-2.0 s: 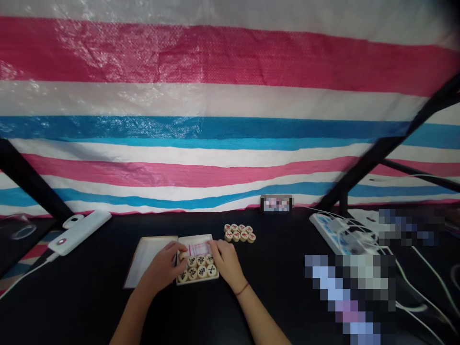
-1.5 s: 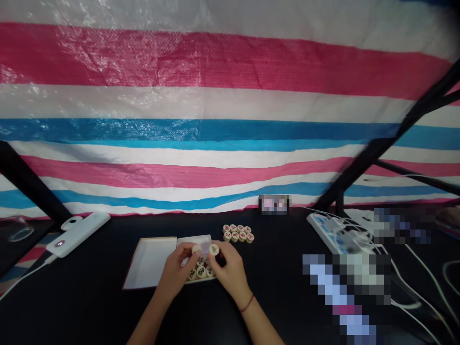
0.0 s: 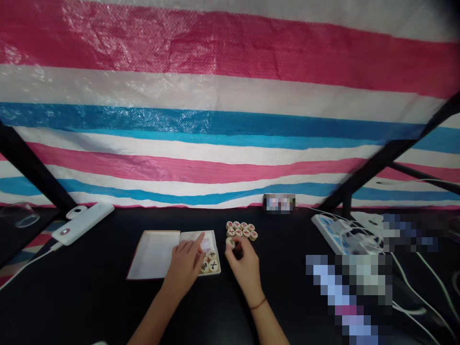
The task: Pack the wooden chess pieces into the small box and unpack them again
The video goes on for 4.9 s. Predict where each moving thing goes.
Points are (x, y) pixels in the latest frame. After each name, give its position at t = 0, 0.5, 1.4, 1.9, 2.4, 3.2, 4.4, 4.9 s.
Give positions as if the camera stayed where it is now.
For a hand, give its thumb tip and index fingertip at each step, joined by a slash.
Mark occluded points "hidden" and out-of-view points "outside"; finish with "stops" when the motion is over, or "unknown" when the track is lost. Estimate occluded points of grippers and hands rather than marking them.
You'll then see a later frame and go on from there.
round wooden chess piece: hidden hidden hidden hidden hidden (197, 255) (208, 258) (250, 242)
left hand: (200, 252)/(205, 235) (193, 249)/(198, 236) (195, 252)/(195, 256) (193, 250)/(194, 253) (192, 251)/(195, 254) (208, 253)/(210, 252) (206, 263)/(214, 250) (200, 250)/(206, 242)
right hand: (229, 246)/(230, 242) (232, 247)/(232, 244) (203, 275)/(210, 243) (204, 274)/(210, 243) (203, 273)/(210, 242) (208, 263)/(205, 252) (209, 267)/(207, 258) (247, 244)/(248, 238)

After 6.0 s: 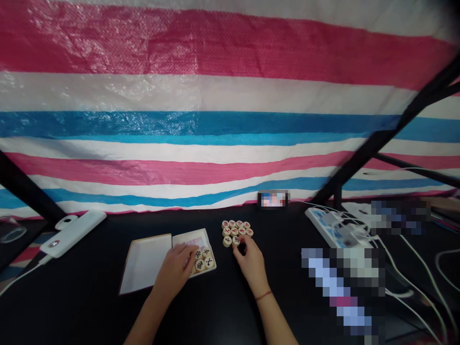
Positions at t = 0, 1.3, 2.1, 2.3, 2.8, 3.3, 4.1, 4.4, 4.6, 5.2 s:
round wooden chess piece: hidden (208, 256) (239, 262) (238, 263) (243, 260) (243, 255) (243, 245) stops
round wooden chess piece: hidden hidden (190, 252) (190, 250) (190, 250) (189, 249) (192, 250) (196, 251) (205, 258) (250, 241)
left hand: (194, 253)/(199, 249) (208, 259)/(210, 253) (198, 250)/(202, 244) (195, 248)/(198, 241) (195, 249)/(197, 241) (194, 249)/(196, 241) (199, 251)/(199, 242) (202, 253)/(199, 245) (206, 261)/(208, 252) (209, 262)/(215, 249)
right hand: (237, 243)/(236, 242) (209, 262)/(208, 255) (243, 248)/(242, 245) (233, 264)/(233, 254) (242, 258)/(239, 254) (245, 258)/(242, 260) (243, 249)/(241, 244) (245, 247)/(244, 243) (224, 260)/(223, 254) (248, 245)/(250, 239)

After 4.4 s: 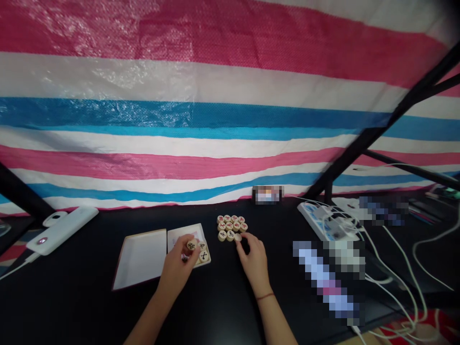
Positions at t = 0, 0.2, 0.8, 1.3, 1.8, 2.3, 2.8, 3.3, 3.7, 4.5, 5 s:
round wooden chess piece: (191, 245) (200, 252) (244, 235) (238, 235) stops
round wooden chess piece: hidden hidden hidden hidden hidden hidden hidden hidden (206, 244) (212, 249) (256, 236)
round wooden chess piece: hidden hidden hidden hidden hidden hidden hidden hidden hidden (204, 250) (191, 244)
left hand: (197, 248)/(194, 240) (201, 256)/(203, 246) (204, 256)/(210, 243) (201, 255)/(207, 244) (201, 255)/(208, 245) (200, 254)/(206, 244) (193, 250)/(198, 239) (202, 246)/(200, 245) (205, 247)/(205, 240) (206, 251)/(210, 243) (195, 246)/(196, 235)
right hand: (240, 241)/(238, 237) (219, 254)/(217, 247) (242, 239)/(244, 233) (239, 240)/(238, 234) (240, 239)/(238, 233) (240, 239)/(239, 232) (231, 244)/(231, 237) (204, 268)/(203, 243) (206, 259)/(207, 240) (212, 253)/(210, 243) (254, 237)/(256, 232)

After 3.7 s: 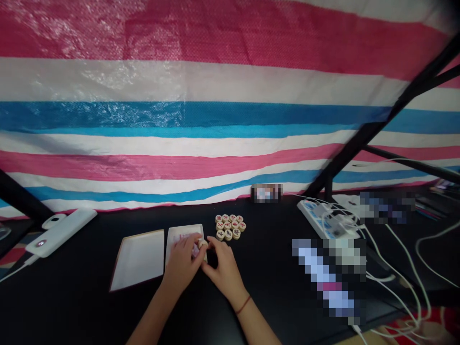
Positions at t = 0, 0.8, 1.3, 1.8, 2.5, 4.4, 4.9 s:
round wooden chess piece: (203, 244) (209, 249) (255, 235) (247, 236) (245, 236) hidden hidden
round wooden chess piece: hidden (202, 250) (189, 244) (188, 242) (208, 252) (244, 233) (245, 234)
left hand: (203, 247)/(203, 240) (204, 251)/(208, 242) (193, 246)/(194, 235) (191, 246)/(193, 235) (200, 258)/(210, 242) unknown
right hand: (204, 259)/(205, 240) (210, 253)/(208, 243) (252, 236)/(255, 231) (248, 239)/(250, 235) (208, 256)/(207, 248) (242, 238)/(244, 231) (243, 239)/(247, 235)

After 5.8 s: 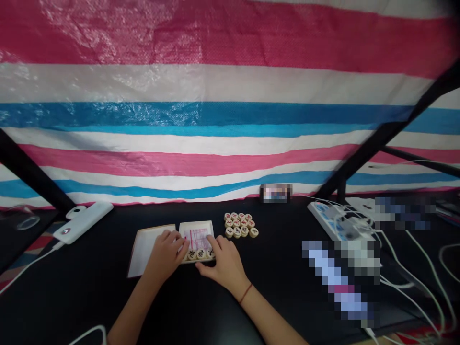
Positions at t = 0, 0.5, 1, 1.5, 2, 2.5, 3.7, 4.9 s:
round wooden chess piece: hidden hidden hidden (212, 252) (230, 247) (229, 246) hidden hidden
round wooden chess piece: hidden hidden hidden (202, 245) (177, 233) (190, 238) (230, 244) (232, 243)
left hand: (185, 244)/(186, 247) (185, 247)/(186, 249) (187, 245)/(185, 248) (210, 239)/(210, 248) (187, 230)/(183, 229) (198, 238)/(197, 231) (200, 244)/(205, 236) (199, 243)/(205, 241)
right hand: (201, 261)/(207, 238) (201, 260)/(209, 247) (204, 262)/(209, 240) (209, 257)/(206, 248) (231, 250)/(229, 243) (231, 247)/(229, 247) (233, 248)/(231, 244) (232, 246)/(233, 240)

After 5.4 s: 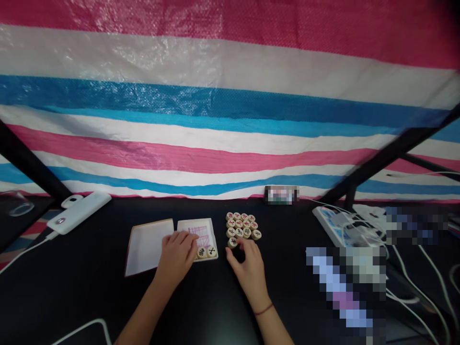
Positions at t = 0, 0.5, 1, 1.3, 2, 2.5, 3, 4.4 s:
round wooden chess piece: hidden hidden hidden (191, 248) (226, 247) (241, 245) (242, 245) hidden
round wooden chess piece: hidden hidden hidden hidden (203, 247) (198, 241) (214, 259) (241, 243)
left hand: (194, 242)/(199, 240) (194, 247)/(194, 251) (191, 250)/(192, 251) (192, 248)/(194, 244) (207, 249)/(204, 248) (202, 244)/(203, 236) (212, 261)/(213, 266) (201, 246)/(204, 244)
right hand: (228, 248)/(232, 243) (207, 257)/(214, 248) (207, 257)/(213, 248) (207, 259)/(214, 247) (229, 252)/(228, 244) (243, 247)/(243, 243) (213, 265)/(213, 259) (241, 246)/(242, 242)

